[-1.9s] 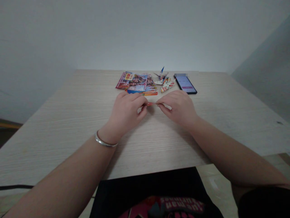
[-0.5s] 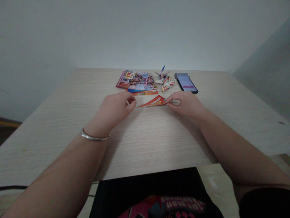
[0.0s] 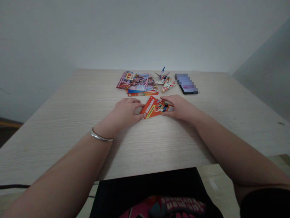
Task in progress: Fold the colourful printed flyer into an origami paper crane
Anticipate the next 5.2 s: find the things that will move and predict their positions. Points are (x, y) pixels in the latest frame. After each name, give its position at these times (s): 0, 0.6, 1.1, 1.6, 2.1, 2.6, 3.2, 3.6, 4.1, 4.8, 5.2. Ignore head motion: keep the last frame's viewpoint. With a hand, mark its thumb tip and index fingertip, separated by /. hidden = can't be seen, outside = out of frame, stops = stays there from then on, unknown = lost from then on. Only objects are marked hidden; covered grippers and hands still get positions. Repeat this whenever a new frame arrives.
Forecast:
colourful printed flyer sheet: (155, 108) (153, 108) (154, 104) (154, 110) (149, 105) (148, 112) (153, 109) (154, 106) (154, 107) (149, 106) (154, 100)
left hand: (144, 114)/(144, 106) (145, 109)/(146, 100) (150, 106)/(152, 104) (150, 109)/(152, 107) (141, 103)/(143, 92) (132, 103)/(137, 98) (142, 112)/(146, 106) (143, 110)/(138, 109) (148, 116)/(150, 104) (144, 103)/(142, 96) (150, 105)/(149, 107)
right hand: (163, 115)/(159, 100) (164, 107)/(155, 91) (163, 102)/(157, 102) (164, 105)/(161, 108) (155, 110)/(152, 113) (168, 112)/(158, 114) (161, 115)/(158, 115) (161, 110)/(163, 111) (162, 110)/(159, 96) (158, 110)/(155, 110) (158, 105)/(154, 107)

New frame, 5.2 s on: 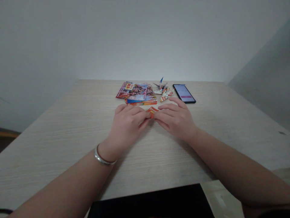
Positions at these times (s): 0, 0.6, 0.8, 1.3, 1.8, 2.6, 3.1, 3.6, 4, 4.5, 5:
left hand: (149, 118)/(148, 119) (151, 117)/(149, 118) (150, 115)/(148, 118) (144, 114)/(141, 117) (135, 112)/(136, 112) (135, 114)/(134, 117) (131, 112)/(135, 113) (142, 119)/(141, 111) (145, 121)/(146, 110) (149, 125)/(149, 121) (140, 126)/(145, 119)
right hand: (157, 117)/(153, 119) (157, 116)/(155, 119) (156, 115)/(153, 117) (161, 114)/(160, 116) (174, 107)/(171, 107) (165, 117)/(164, 119) (165, 122)/(166, 124) (162, 119)/(160, 98) (164, 113)/(159, 107) (160, 136)/(154, 125) (162, 135)/(157, 132)

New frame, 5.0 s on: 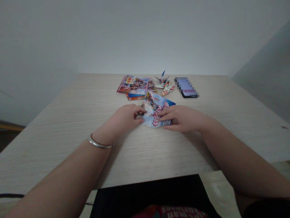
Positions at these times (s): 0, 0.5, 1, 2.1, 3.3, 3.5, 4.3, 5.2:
colourful printed flyer sheet: (157, 110) (157, 109) (160, 108) (163, 110) (164, 111) (161, 109) (158, 108) (156, 108)
left hand: (142, 119)/(146, 113) (141, 119)/(145, 114) (146, 122)/(151, 116) (151, 122)/(152, 122) (151, 132)/(155, 124) (151, 133)/(156, 125) (148, 133)/(155, 124) (147, 132)/(153, 123)
right hand: (164, 128)/(158, 125) (170, 121)/(170, 125) (169, 111)/(173, 115) (165, 117)/(170, 118) (167, 117)/(170, 117) (164, 116)/(165, 116) (159, 117)/(160, 119) (157, 116)/(159, 116)

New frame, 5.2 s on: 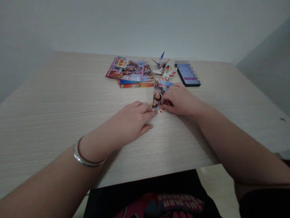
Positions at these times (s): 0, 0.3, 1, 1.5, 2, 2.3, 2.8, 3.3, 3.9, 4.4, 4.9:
left hand: (151, 125)/(157, 114) (151, 126)/(155, 116) (150, 120)/(150, 119) (149, 120)/(155, 115) (150, 123)/(156, 116) (151, 122)/(155, 116) (149, 118)/(148, 119) (152, 122)/(157, 108) (150, 124)/(156, 108) (150, 124)/(156, 112) (150, 124)/(155, 111)

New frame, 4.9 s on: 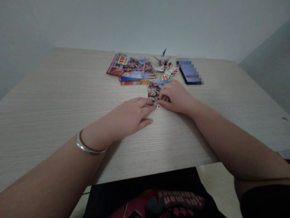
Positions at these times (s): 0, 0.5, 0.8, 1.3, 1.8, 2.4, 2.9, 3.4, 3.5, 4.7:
colourful printed flyer sheet: (157, 92) (158, 92) (158, 91) (158, 92) (159, 92) (162, 90) (166, 89) stops
left hand: (152, 120)/(156, 108) (152, 121)/(155, 109) (151, 120)/(153, 109) (150, 115)/(149, 113) (152, 114)/(153, 112) (157, 119)/(157, 109) (160, 119)/(162, 108) (163, 120)/(164, 105) stops
right hand: (157, 101)/(160, 101) (157, 101)/(161, 101) (158, 100)/(161, 101) (158, 101)/(161, 102) (158, 101)/(162, 102) (161, 100)/(165, 98) (168, 99)/(169, 82) (171, 95)/(174, 85) (171, 96)/(174, 87) (177, 101)/(189, 100)

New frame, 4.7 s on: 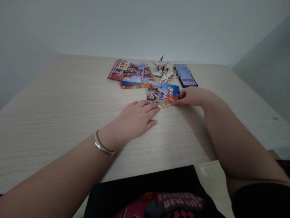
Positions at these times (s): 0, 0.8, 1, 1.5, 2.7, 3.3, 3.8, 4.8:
left hand: (157, 122)/(159, 110) (158, 123)/(161, 109) (156, 124)/(159, 109) (150, 119)/(150, 114) (154, 102)/(150, 105) (149, 99)/(147, 104) (146, 97)/(145, 101) (146, 102)/(149, 103)
right hand: (172, 105)/(182, 104) (163, 106)/(167, 104) (164, 106)/(169, 105) (165, 105)/(167, 103) (160, 103)/(157, 103) (168, 101)/(165, 102) (178, 95)/(175, 95) (164, 98)/(161, 100)

